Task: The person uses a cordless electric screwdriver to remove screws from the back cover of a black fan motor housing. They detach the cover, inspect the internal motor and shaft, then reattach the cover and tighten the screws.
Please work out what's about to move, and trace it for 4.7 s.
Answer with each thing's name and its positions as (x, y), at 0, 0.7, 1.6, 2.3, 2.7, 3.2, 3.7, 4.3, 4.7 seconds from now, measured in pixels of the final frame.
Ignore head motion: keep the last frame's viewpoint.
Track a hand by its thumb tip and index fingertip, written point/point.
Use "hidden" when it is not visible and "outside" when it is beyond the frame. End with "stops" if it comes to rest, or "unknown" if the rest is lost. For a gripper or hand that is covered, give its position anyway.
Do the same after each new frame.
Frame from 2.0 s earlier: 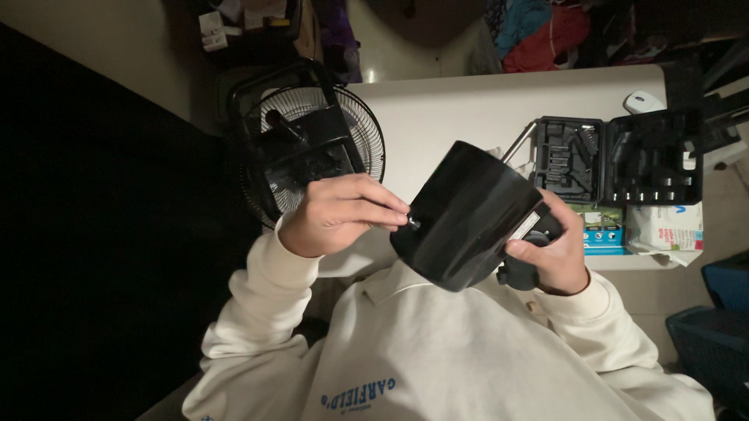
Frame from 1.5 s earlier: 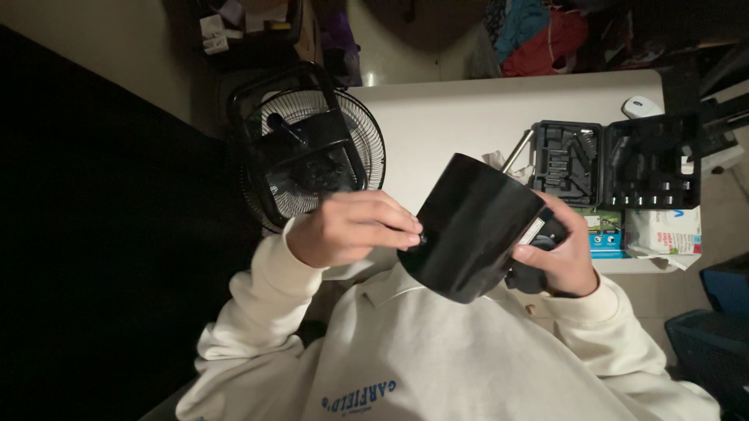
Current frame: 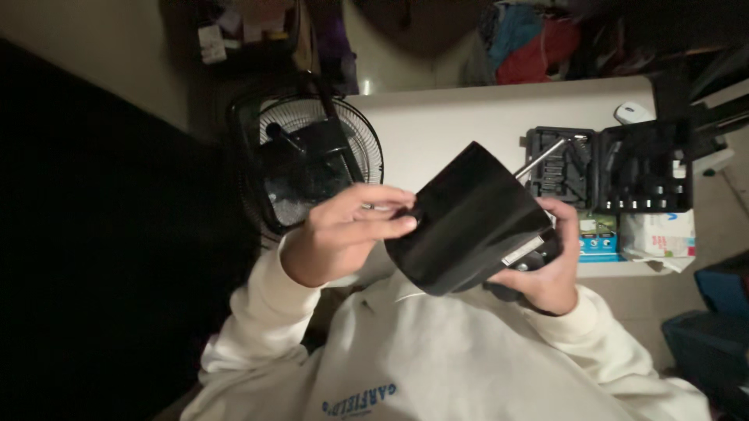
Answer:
black fan motor housing with shaft: (468, 220) (465, 207) (441, 213) (404, 221) (438, 236) (459, 224) (432, 247) (433, 234) (439, 244)
left hand: (388, 218)/(411, 220) (446, 259)/(403, 199) (414, 288)/(379, 166) (380, 273)/(370, 181) (409, 308)/(396, 185) (415, 271)/(413, 196) (436, 282)/(396, 197) (430, 283)/(384, 197) (437, 294)/(392, 206)
right hand: (488, 278)/(535, 203) (500, 252)/(544, 218) (454, 256)/(464, 281) (495, 233)/(482, 189) (476, 220)/(454, 176) (496, 230)/(516, 170) (433, 263)/(440, 198) (434, 291)/(469, 195) (438, 308)/(467, 223)

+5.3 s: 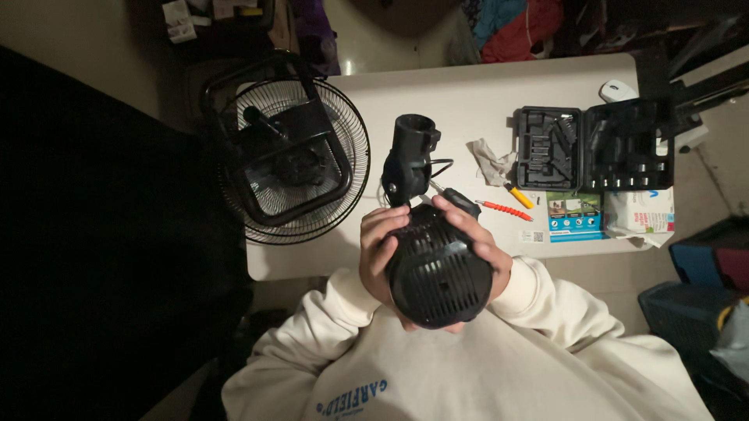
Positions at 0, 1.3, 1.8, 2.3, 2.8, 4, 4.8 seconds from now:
black fan motor housing with shaft: (438, 269) (419, 181) (465, 175) (478, 197) (478, 221) (491, 257) (497, 222)
left hand: (418, 335)/(386, 239) (381, 164)/(407, 160) (420, 177)/(409, 151) (456, 227)/(440, 172) (410, 225)/(431, 218) (423, 258)/(440, 272) (486, 317)/(442, 211)
right hand: (450, 330)/(479, 247) (447, 226)/(463, 204) (485, 221)/(544, 163) (499, 243)/(563, 178) (508, 263)/(563, 186) (543, 288)/(533, 203) (538, 270)/(560, 191)

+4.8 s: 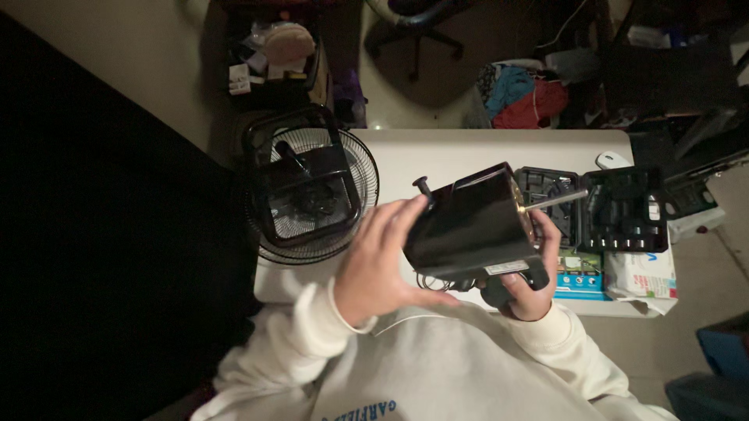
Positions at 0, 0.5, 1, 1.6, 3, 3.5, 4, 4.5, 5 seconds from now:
black fan motor housing with shaft: (470, 225) (469, 223) (470, 219) (472, 224) (470, 236) (422, 208) (462, 191) (490, 195) (460, 195)
black fan base stand: (302, 173) (302, 173) (302, 173) (302, 173) (302, 173) (302, 173) (285, 165) (277, 138) (278, 162)
left hand: (453, 307)/(418, 198) (453, 264)/(418, 188) (455, 259)/(434, 184) (454, 264)/(440, 197) (404, 219)/(422, 220) (337, 193)/(324, 176) (287, 157)/(282, 154) (276, 136)/(270, 130) (285, 159)/(278, 151)
right hand: (508, 276)/(533, 212) (485, 279)/(539, 228) (483, 270)/(547, 221) (477, 273)/(548, 226) (494, 287)/(554, 230) (450, 258)/(490, 208) (473, 247)/(520, 220) (494, 248)/(541, 229) (467, 245)/(514, 226)

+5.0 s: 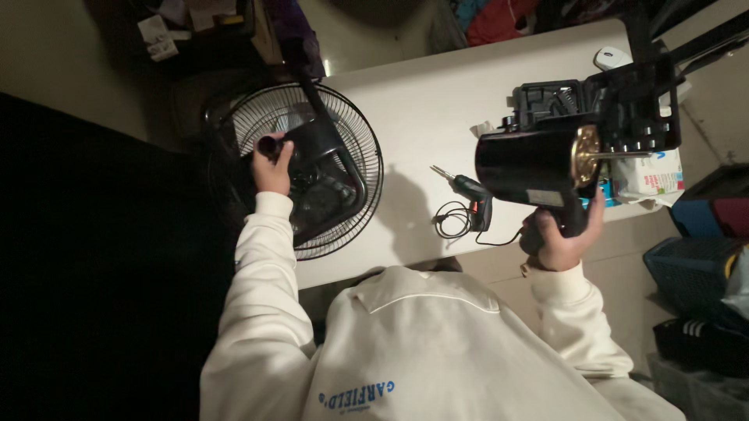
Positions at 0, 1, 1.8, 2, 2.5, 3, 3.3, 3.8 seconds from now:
black fan motor housing with shaft: (538, 164) (494, 162) (454, 194) (435, 192) stops
black fan base stand: (287, 152) (304, 161) stops
round black vented motor cover: (314, 196) (329, 203) (375, 229) (405, 229) (468, 245) (458, 235) (457, 225) (436, 189)
left hand: (290, 144)/(279, 137) (327, 212)/(313, 204) (361, 234)/(339, 224) (381, 229)/(372, 221) (419, 233)/(424, 231) (446, 237)/(461, 239) (414, 221)/(426, 221) (421, 207)/(410, 194)
right hand: (541, 210)/(589, 178) (491, 209)/(535, 170) (442, 235)/(481, 198) (452, 242)/(481, 207) (487, 244)/(488, 242) (479, 229)/(475, 205) (468, 205)/(461, 190) (450, 178)/(448, 171)

